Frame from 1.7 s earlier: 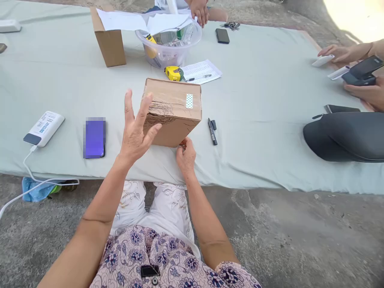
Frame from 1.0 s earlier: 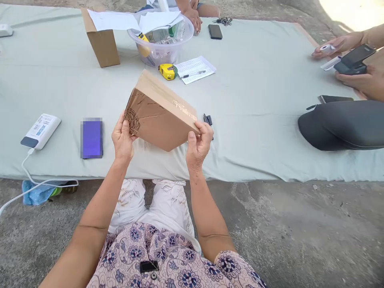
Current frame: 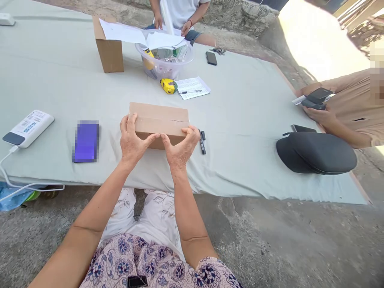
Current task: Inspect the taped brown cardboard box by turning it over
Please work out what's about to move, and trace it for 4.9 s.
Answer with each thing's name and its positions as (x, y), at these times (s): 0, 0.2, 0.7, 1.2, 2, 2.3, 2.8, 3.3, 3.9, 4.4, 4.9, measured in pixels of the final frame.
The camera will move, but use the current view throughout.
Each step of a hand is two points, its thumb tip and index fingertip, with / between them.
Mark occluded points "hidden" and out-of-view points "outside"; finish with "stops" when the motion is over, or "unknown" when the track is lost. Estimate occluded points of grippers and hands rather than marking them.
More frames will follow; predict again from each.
taped brown cardboard box: (159, 125) (159, 124) (159, 127) (156, 137) (157, 138) (156, 140) (157, 134) (156, 134) (155, 134) (154, 130) (154, 139)
left hand: (161, 135)/(137, 114) (160, 134)/(137, 114) (144, 130)/(137, 115) (136, 146)/(119, 122) (142, 132)/(128, 114) (143, 129)/(126, 124) (156, 148)/(136, 135) (134, 147)/(128, 135) (130, 130)/(126, 126) (133, 118)/(134, 112) (131, 120)/(132, 118)
right hand: (162, 133)/(181, 129) (163, 131)/(181, 130) (191, 141)/(187, 137) (185, 148)/(195, 128) (183, 146)/(189, 131) (174, 138)/(187, 135) (163, 145)/(178, 139) (187, 147)/(185, 140) (183, 134)/(182, 133) (179, 121)/(179, 116) (180, 130)/(179, 125)

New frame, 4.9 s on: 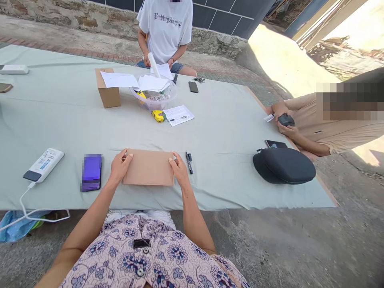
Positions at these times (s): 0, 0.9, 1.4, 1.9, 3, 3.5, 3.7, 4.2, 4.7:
taped brown cardboard box: (149, 167) (149, 158) (150, 163) (152, 165) (153, 160) (149, 158) (149, 158) (149, 158) (150, 165)
left hand: (131, 155)/(131, 150) (131, 166)/(125, 159) (146, 174)/(125, 158) (150, 179)/(126, 158) (141, 173)/(126, 156) (139, 171)/(124, 158) (135, 169)/(128, 161) (134, 168)/(127, 160) (133, 178)/(125, 165)
right hand: (170, 159)/(170, 153) (168, 166)/(170, 164) (153, 173)/(177, 157) (159, 174)/(181, 159) (162, 166)/(171, 162) (156, 171)/(165, 169) (160, 171)/(165, 169) (169, 173)/(168, 172) (169, 183)/(169, 170)

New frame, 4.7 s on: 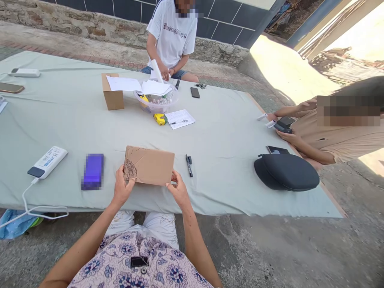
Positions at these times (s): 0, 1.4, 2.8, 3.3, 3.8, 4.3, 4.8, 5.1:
taped brown cardboard box: (149, 166) (147, 177) (149, 176) (149, 173) (151, 157) (151, 151) stops
left hand: (132, 178)/(125, 165) (143, 186)/(129, 169) (131, 170)/(126, 155) (131, 157)/(128, 156) (130, 145)/(129, 144) (132, 156)/(130, 155) (148, 159)/(128, 147) (148, 159)/(129, 147)
right hand: (168, 184)/(169, 171) (150, 187)/(168, 171) (171, 168)/(170, 160) (173, 160)/(168, 163) (177, 153)/(172, 151) (168, 161)/(167, 163) (153, 160)/(165, 160) (163, 162)/(165, 161)

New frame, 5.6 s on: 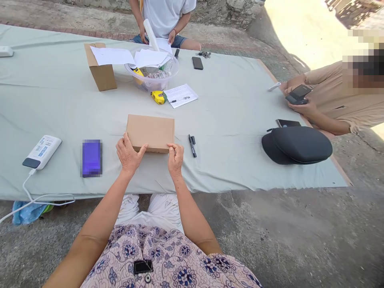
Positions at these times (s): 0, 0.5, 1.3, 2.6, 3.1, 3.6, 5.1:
taped brown cardboard box: (150, 134) (152, 149) (152, 150) (153, 150) (155, 151) (156, 153) (151, 153)
left hand: (146, 144)/(125, 133) (138, 166)/(130, 165) (140, 158)/(120, 145) (132, 161)/(125, 147) (132, 159)/(127, 145) (132, 159)/(128, 146) (128, 160)/(121, 149)
right hand: (173, 147)/(168, 145) (171, 168)/(170, 164) (164, 157)/(181, 144) (178, 160)/(178, 150) (180, 144)/(178, 138) (181, 148)/(178, 144) (175, 142)/(173, 136)

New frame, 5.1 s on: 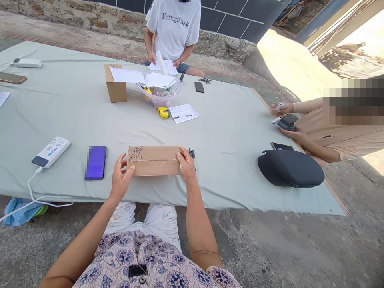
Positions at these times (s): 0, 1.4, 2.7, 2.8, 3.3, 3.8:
taped brown cardboard box: (154, 161) (155, 147) (170, 163) (170, 162) (170, 163) (157, 159)
left hand: (132, 166)/(126, 154) (153, 163)/(156, 149) (140, 171)/(142, 168) (140, 172)/(141, 169) (139, 166)/(139, 161) (141, 166)/(134, 157)
right hand: (177, 153)/(175, 147) (148, 163)/(174, 145) (142, 169)/(136, 164) (142, 169)/(137, 164) (191, 174)/(192, 166) (172, 168)/(177, 162)

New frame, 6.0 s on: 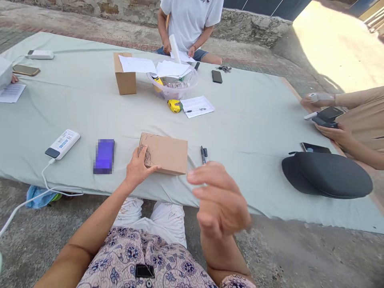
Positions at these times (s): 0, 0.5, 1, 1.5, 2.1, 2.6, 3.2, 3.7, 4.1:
left hand: (159, 165)/(145, 146) (158, 165)/(146, 146) (159, 165)/(147, 146) (158, 164)/(146, 145) (158, 163)/(141, 143) (143, 149)/(135, 140) (147, 143)/(134, 134) (156, 151)/(144, 142) (149, 147)/(144, 139)
right hand: (202, 214)/(191, 199) (185, 176)/(181, 170) (188, 168)/(192, 161) (183, 157)/(182, 152) (186, 134)/(177, 141) (188, 141)/(179, 143) (181, 146)/(180, 148) (162, 149)/(175, 151) (180, 149)/(179, 148)

